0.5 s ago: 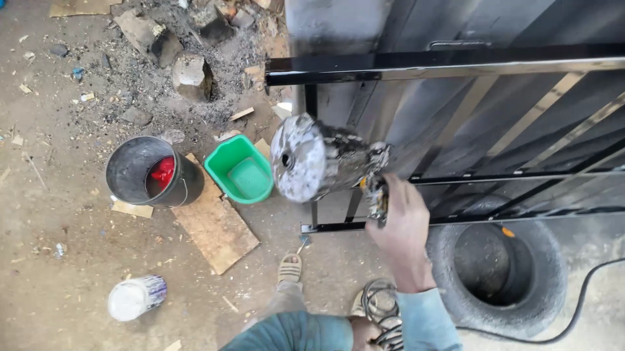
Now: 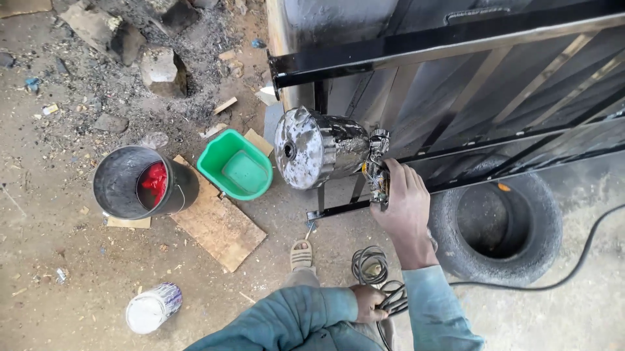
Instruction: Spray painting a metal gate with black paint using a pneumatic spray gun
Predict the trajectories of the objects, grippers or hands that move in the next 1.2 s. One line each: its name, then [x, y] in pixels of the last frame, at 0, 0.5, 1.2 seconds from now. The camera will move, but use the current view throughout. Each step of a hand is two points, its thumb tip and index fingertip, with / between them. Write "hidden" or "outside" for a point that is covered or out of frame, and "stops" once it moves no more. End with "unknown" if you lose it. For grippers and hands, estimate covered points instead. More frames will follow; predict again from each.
pneumatic spray gun with metal paint cup: [342, 154] [338, 178] [557, 140]
black coiled air hose: [393, 298] [385, 301] [409, 289]
left hand: [389, 314]/[382, 308] [386, 313]/[376, 308] [402, 303]/[401, 300]
right hand: [377, 203]/[388, 161] [366, 223]/[371, 192] [485, 177]/[483, 162]

